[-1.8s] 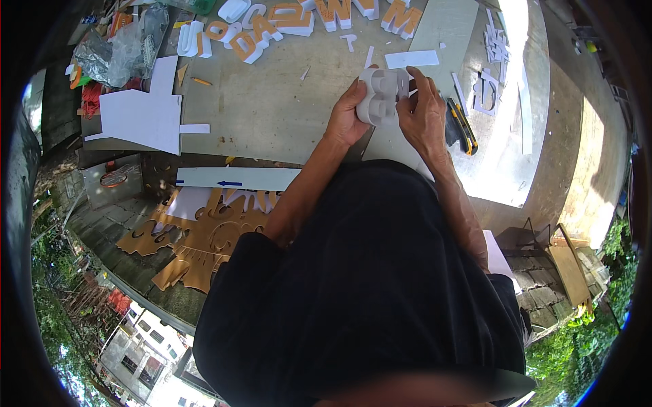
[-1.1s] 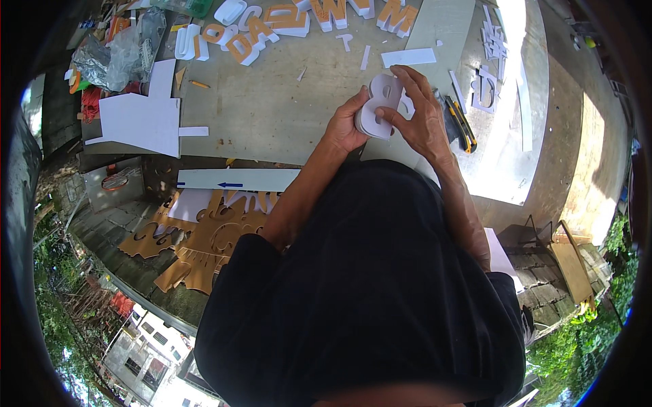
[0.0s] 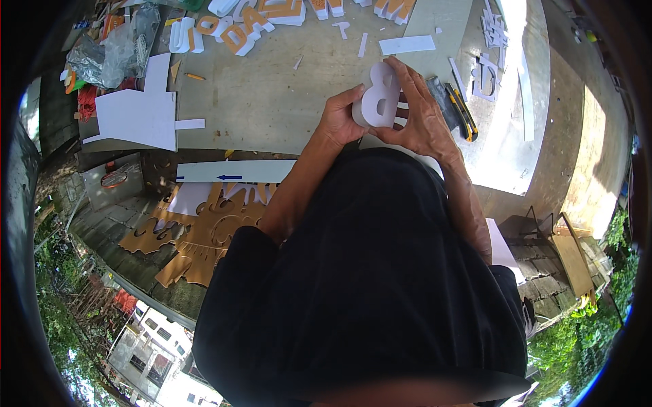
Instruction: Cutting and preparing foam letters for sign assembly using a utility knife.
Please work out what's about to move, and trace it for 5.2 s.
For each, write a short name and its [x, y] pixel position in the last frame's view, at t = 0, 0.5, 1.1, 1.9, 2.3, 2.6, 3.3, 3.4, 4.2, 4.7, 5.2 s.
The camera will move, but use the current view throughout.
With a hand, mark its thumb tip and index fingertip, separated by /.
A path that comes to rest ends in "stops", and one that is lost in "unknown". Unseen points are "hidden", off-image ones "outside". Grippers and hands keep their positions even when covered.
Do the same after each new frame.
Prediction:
hollow 3D letter B with brown face and white sides: [365, 105] [361, 98] [374, 84] [391, 109] [359, 101] [359, 102] [366, 113] [373, 108] [391, 98] [393, 122] [394, 114]
flat white foam letter B: [381, 96] [377, 99] [396, 82] [416, 107] [379, 106] [380, 109] [384, 107] [392, 101] [370, 93] [374, 113] [385, 110]
left hand: [358, 84]/[389, 81] [358, 99]/[385, 79] [398, 122]/[366, 39] [403, 150]/[367, 49] [370, 114]/[378, 69] [361, 112]/[387, 89] [357, 85]/[397, 90] [352, 76]/[390, 86] [354, 93]/[369, 93] [359, 114]/[375, 105] [372, 114]/[378, 99]
right hand: [378, 128]/[390, 60] [378, 135]/[390, 59] [401, 143]/[422, 53] [402, 151]/[402, 80] [391, 162]/[409, 56] [382, 163]/[391, 67] [383, 146]/[397, 69] [390, 136]/[406, 66] [424, 84]/[409, 79] [409, 95]/[397, 78] [421, 89]/[407, 70]

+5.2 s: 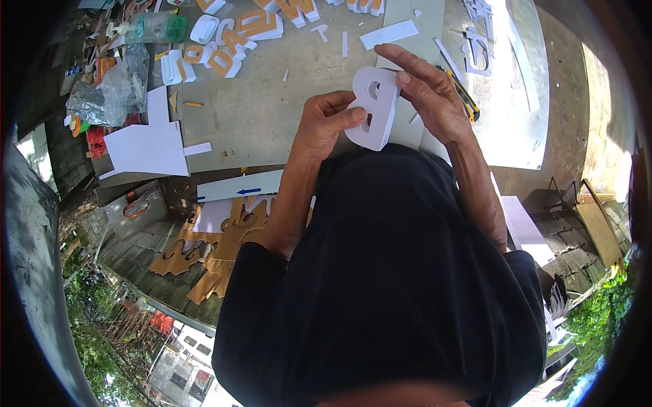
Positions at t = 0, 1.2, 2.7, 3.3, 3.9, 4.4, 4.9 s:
hollow 3D letter B with brown face and white sides: [381, 110] [372, 116] [371, 139] [372, 141] [376, 137] [377, 141] [373, 133]
flat white foam letter B: [371, 108] [393, 112] [372, 141] [369, 146] [359, 139] [360, 142] [373, 132]
left hand: [359, 114]/[366, 97] [369, 98]/[373, 69] [360, 131]/[362, 104] [355, 138]/[356, 110] [348, 126]/[349, 103] [346, 128]/[350, 106] [363, 113]/[366, 97]
right hand: [401, 80]/[385, 63] [406, 97]/[387, 97] [389, 122]/[379, 118] [382, 122]/[377, 124] [390, 119]/[383, 110] [377, 145]/[374, 123] [391, 169]/[384, 94]

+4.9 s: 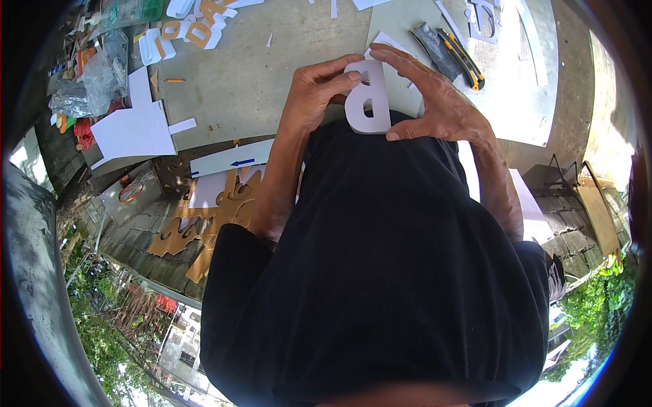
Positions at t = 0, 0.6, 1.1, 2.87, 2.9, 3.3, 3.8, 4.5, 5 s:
hollow 3D letter B with brown face and white sides: [367, 98] [362, 103] [369, 88] [278, 44] [278, 44] [278, 39] [267, 30] [264, 40] [248, 37]
flat white foam letter B: [367, 97] [375, 99] [381, 83] [293, 52] [293, 52] hidden hidden hidden hidden
left hand: [356, 77]/[359, 59] [367, 78]/[369, 65] [354, 68]/[355, 54] [277, 70]/[256, 46] [276, 71]/[257, 47] [260, 71]/[260, 42] [231, 56]/[234, 39] [257, 50]/[267, 45] [249, 56]/[258, 52]
right hand: [388, 139]/[379, 56] [388, 135]/[378, 62] [394, 119]/[386, 44] [344, 11]/[334, 34] [337, 10]/[329, 35] [309, 18]/[310, 35] [302, 13]/[304, 20] [286, 22]/[292, 26] [255, 18]/[265, 15]

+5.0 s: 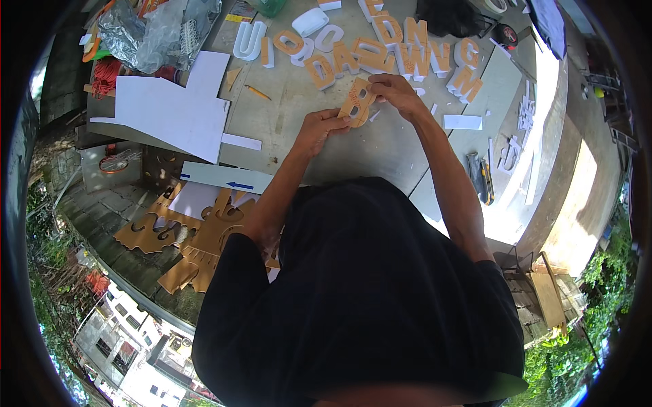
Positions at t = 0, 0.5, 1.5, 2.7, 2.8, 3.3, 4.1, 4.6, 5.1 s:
hollow 3D letter B with brown face and white sides: [358, 102] [350, 102] [362, 114] stops
short yellow pencil: [258, 93] [258, 93] [258, 93] [258, 93] [258, 93] [258, 93] [314, 139] [349, 146] [372, 118]
left hand: [348, 118]/[347, 113] [344, 118]/[344, 117] [357, 133]/[352, 128] [353, 138]/[340, 134] [354, 139]/[340, 134] [325, 113]/[309, 125] [318, 128]/[318, 137] [344, 138]/[345, 145] [362, 129]/[343, 108]
right hand: [369, 88]/[369, 85] [360, 86]/[363, 88] [367, 106]/[372, 94] [490, 167]/[490, 164] [484, 161]/[484, 158] [401, 121]/[402, 117] [336, 156]/[337, 147] [368, 139]/[362, 141] [384, 115]/[381, 117]

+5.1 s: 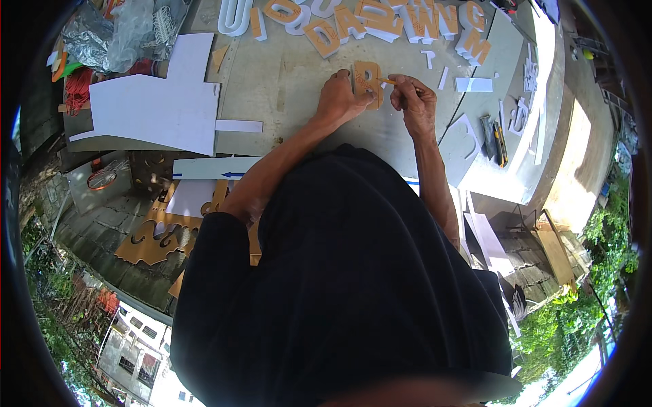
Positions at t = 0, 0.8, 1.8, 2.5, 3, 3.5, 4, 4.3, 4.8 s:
hollow 3D letter B with brown face and white sides: [367, 84] [322, 90] [322, 89] [322, 89] [322, 89] [322, 89] [326, 90] [344, 88] [371, 93]
short yellow pencil: [391, 82] [398, 76] [381, 71] [380, 70] [381, 70] [392, 76] [392, 80] [404, 87] [397, 84]
left hand: [371, 96]/[345, 77] [321, 98]/[310, 86] [355, 121]/[359, 99] [354, 122]/[359, 99] [354, 122]/[359, 100] [356, 119]/[358, 97] [346, 110]/[307, 70] [357, 109]/[330, 73] [377, 112]/[352, 75]
right hand: [398, 79]/[393, 81] [392, 72]/[382, 71] [370, 72]/[367, 67] [369, 70]/[368, 65] [370, 69]/[369, 64] [383, 76]/[380, 74] [384, 81]/[381, 78] [394, 86]/[391, 81] [389, 85]/[387, 81]

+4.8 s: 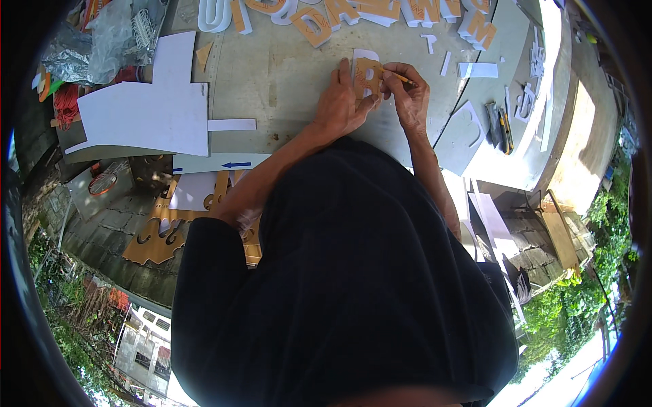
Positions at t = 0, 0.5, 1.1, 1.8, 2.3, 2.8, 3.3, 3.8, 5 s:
hollow 3D letter B with brown face and white sides: [368, 81] [367, 83] [366, 84] [366, 83] [368, 83] [368, 83] [363, 86] [355, 89] [288, 40]
short yellow pencil: [395, 75] [385, 72] [384, 71] [381, 69] [415, 83] hidden hidden hidden hidden
left hand: [375, 101]/[347, 64] [362, 101]/[352, 68] [363, 102]/[352, 68] [363, 102]/[352, 67] [363, 99]/[349, 73] [366, 90]/[345, 73] [364, 118]/[343, 66] [358, 118]/[343, 67] [285, 44]/[268, 36]
right hand: [387, 74]/[384, 69] [373, 71]/[373, 65] [374, 69]/[374, 65] [372, 67]/[374, 62] [406, 76]/[401, 71] [390, 65]/[385, 55] [381, 66]/[371, 52] [370, 74]/[369, 70] [361, 80]/[365, 80]

